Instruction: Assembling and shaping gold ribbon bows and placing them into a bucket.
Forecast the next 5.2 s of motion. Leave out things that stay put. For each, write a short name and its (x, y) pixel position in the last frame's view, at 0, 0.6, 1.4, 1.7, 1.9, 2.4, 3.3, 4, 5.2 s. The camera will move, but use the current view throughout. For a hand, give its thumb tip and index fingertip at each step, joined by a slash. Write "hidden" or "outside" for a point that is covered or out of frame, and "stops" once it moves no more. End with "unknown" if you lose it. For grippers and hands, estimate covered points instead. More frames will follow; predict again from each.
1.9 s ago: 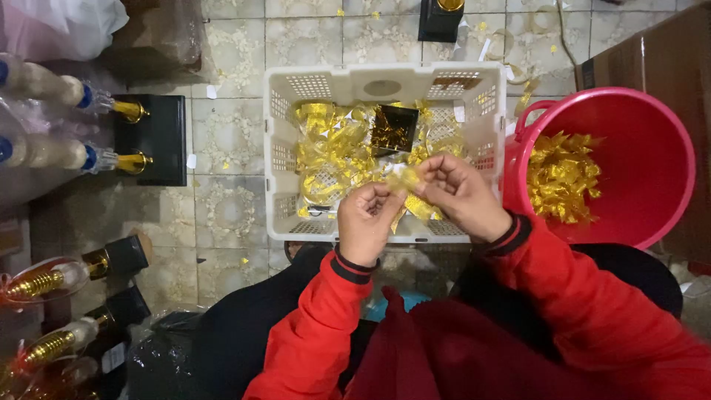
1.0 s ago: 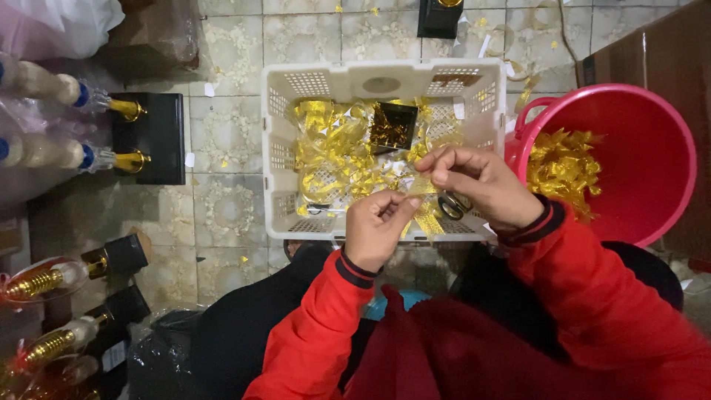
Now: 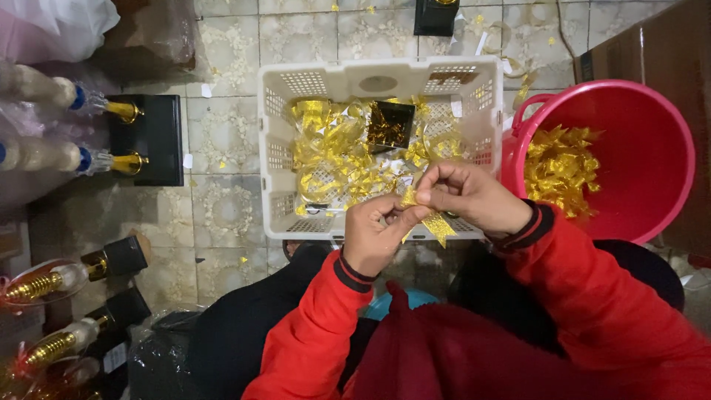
gold ribbon bow: (422, 208) (411, 202) (405, 197) (404, 196) (403, 193) (353, 187) (349, 189) (347, 193) (370, 176)
gold twist tie: hidden hidden hidden hidden hidden hidden hidden (400, 121) (377, 171)
left hand: (425, 211)/(415, 216) (419, 209)/(418, 204) (404, 198)/(404, 195) (406, 198)/(406, 195) (403, 194)/(407, 193) (341, 183)/(339, 185) (344, 189)/(344, 189) (340, 191)/(342, 191) (368, 174)/(365, 169)
right hand: (425, 197)/(424, 197) (419, 198)/(418, 193) (419, 194)/(416, 186) (419, 194)/(415, 185) (419, 192)/(416, 182) (435, 127)/(436, 118) (405, 134)/(411, 134) (412, 129)/(411, 129) (386, 193)/(389, 184)

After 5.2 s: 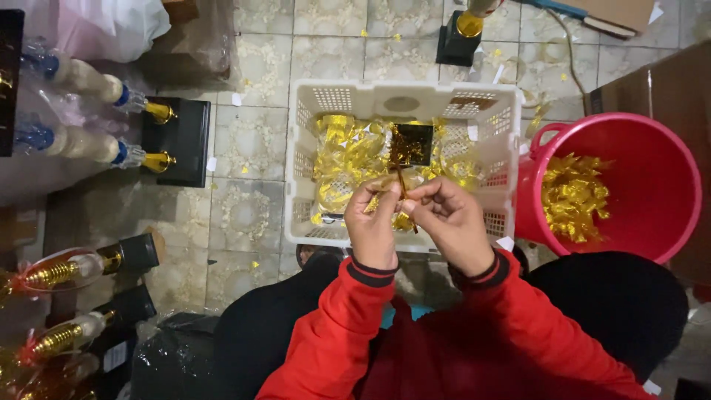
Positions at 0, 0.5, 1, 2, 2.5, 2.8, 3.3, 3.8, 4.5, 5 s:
gold ribbon bow: (396, 191) (412, 186) (415, 180) (410, 186) (406, 189) (404, 186) (404, 191) (414, 193) (419, 201) (411, 194)
gold twist tie: (402, 187) (415, 174) (408, 176) (401, 173) (417, 179) (412, 178) (417, 181) (423, 186) (423, 189) (418, 181)
left hand: (393, 188)/(391, 184) (413, 191)/(412, 190) (411, 189)/(409, 188) (399, 187)/(396, 180) (412, 192)/(410, 191) (411, 192)/(410, 191) (416, 193)/(411, 178) (422, 197)/(422, 190) (421, 210)/(421, 200) (413, 199)/(412, 191)
right hand: (409, 208)/(413, 199) (419, 202)/(427, 199) (418, 203)/(425, 198) (410, 202)/(406, 183) (434, 170)/(420, 167) (417, 181)/(418, 169) (425, 178)/(427, 173) (429, 183)/(432, 178) (425, 180)/(431, 181) (426, 193)/(425, 184)

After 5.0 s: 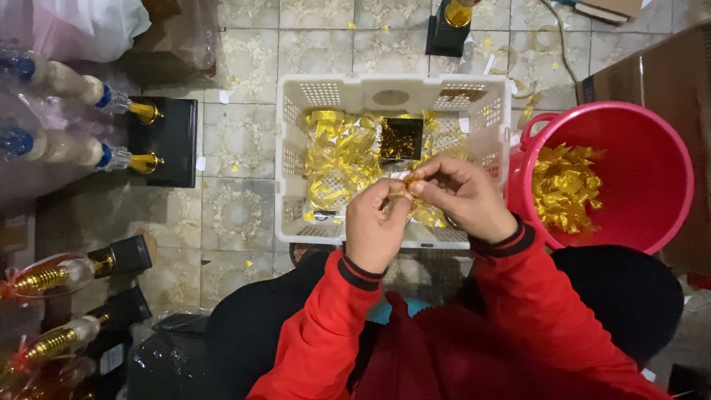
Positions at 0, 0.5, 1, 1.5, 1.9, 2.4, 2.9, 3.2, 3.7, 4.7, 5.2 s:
gold ribbon bow: (403, 192) (403, 192) (399, 192) (401, 194) (395, 195) (412, 202) (410, 208) (412, 201) (402, 185) stops
gold twist tie: (410, 179) (408, 185) (405, 187) (394, 180) (394, 188) (417, 191) hidden hidden hidden hidden hidden
left hand: (406, 197)/(404, 188) (403, 196)/(400, 187) (399, 194)/(400, 188) (393, 187)/(398, 188) (387, 185)/(390, 184) (417, 205)/(413, 196) (417, 203)/(414, 193) (415, 205)/(409, 188) (391, 192)/(390, 181) (394, 192)/(388, 182) (397, 192)/(397, 183)
right hand: (419, 191)/(417, 181) (414, 187)/(417, 179) (419, 191)/(423, 184) (405, 215)/(410, 210) (409, 215)/(414, 210) (429, 187)/(424, 180) (422, 187)/(415, 189) (421, 191)/(414, 191) (427, 183)/(430, 182) (410, 231)/(426, 194) (417, 204)/(430, 200)

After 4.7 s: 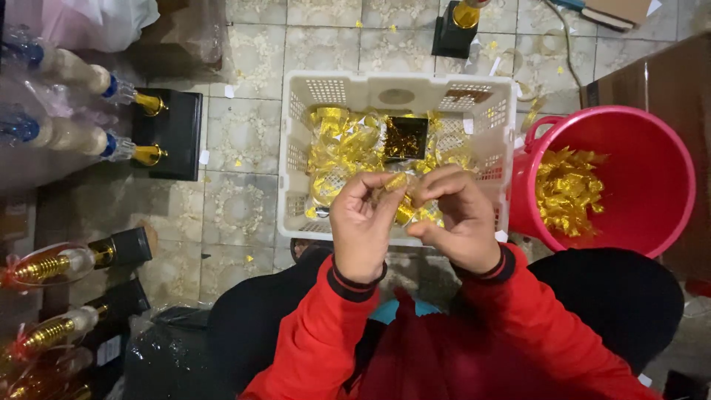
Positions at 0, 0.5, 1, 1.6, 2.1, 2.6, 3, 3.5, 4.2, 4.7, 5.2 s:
gold ribbon bow: (404, 187) (408, 185) (407, 185) (411, 187) (429, 203) (405, 199) (411, 197) (415, 210) (399, 202) (396, 204) (413, 215)
left hand: (399, 191)/(393, 181) (402, 191)/(402, 183) (401, 189)/(405, 184) (409, 198)/(405, 193) (407, 215)/(421, 200) (398, 196)/(400, 181) (406, 200)/(407, 189) (404, 211)/(406, 201) (389, 204)/(400, 191) (391, 204)/(404, 194) (408, 217)/(413, 204)
right hand: (415, 231)/(431, 194) (421, 204)/(435, 200) (412, 211)/(429, 190) (425, 198)/(433, 193) (437, 209)/(432, 194) (433, 191)/(464, 167) (417, 204)/(429, 203) (418, 212)/(433, 200) (428, 212)/(431, 200) (414, 207)/(417, 207) (428, 224)/(425, 214)

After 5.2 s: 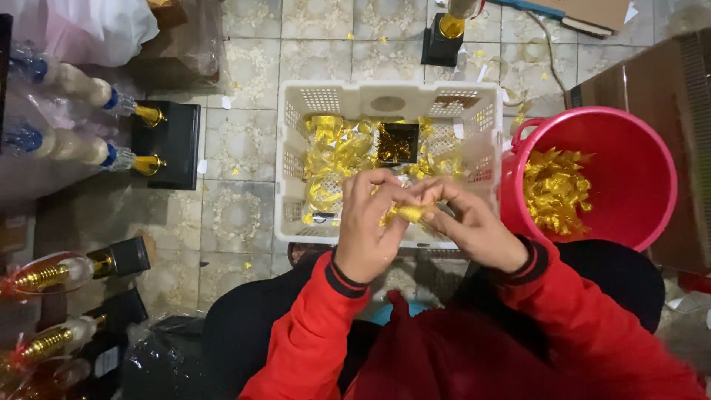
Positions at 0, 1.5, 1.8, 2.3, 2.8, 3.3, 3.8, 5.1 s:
gold ribbon bow: (410, 211) (408, 204) (404, 203) (403, 203) (411, 193) (414, 204) (536, 205) hidden
left hand: (406, 213)/(410, 199) (398, 208)/(400, 204) (393, 207)/(392, 198) (385, 199)/(386, 179) (410, 201)/(372, 153) (422, 199)/(382, 146) (433, 193)/(411, 151) (280, 195)/(269, 174)
right hand: (426, 220)/(422, 210) (416, 217)/(419, 198) (417, 209)/(423, 203) (408, 224)/(423, 222) (423, 211)/(427, 218) (425, 228)/(420, 228) (524, 214)/(527, 205) (374, 201)/(369, 196)

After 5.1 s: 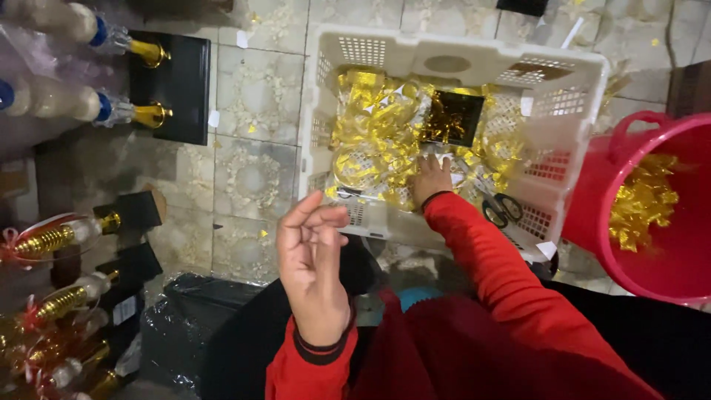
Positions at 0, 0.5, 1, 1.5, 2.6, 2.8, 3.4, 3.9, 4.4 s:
gold ribbon strip: (358, 169) (358, 169) (347, 149) (429, 254) outside hidden outside outside hidden
left hand: (329, 227)/(315, 195) (337, 229)/(324, 199) (335, 224)/(323, 196) (399, 223)/(368, 163) (453, 236)/(480, 209) (471, 250)/(501, 209) (477, 239)/(470, 231) (475, 244)/(475, 234) (477, 247)/(476, 241)
right hand: (415, 186)/(409, 178) (388, 177)/(376, 165) (373, 188)/(366, 183) (423, 187)/(401, 187) (486, 271)/(484, 265) (491, 257)/(500, 249) (501, 242)/(506, 226) (499, 249)/(501, 221) (518, 286)/(521, 218)

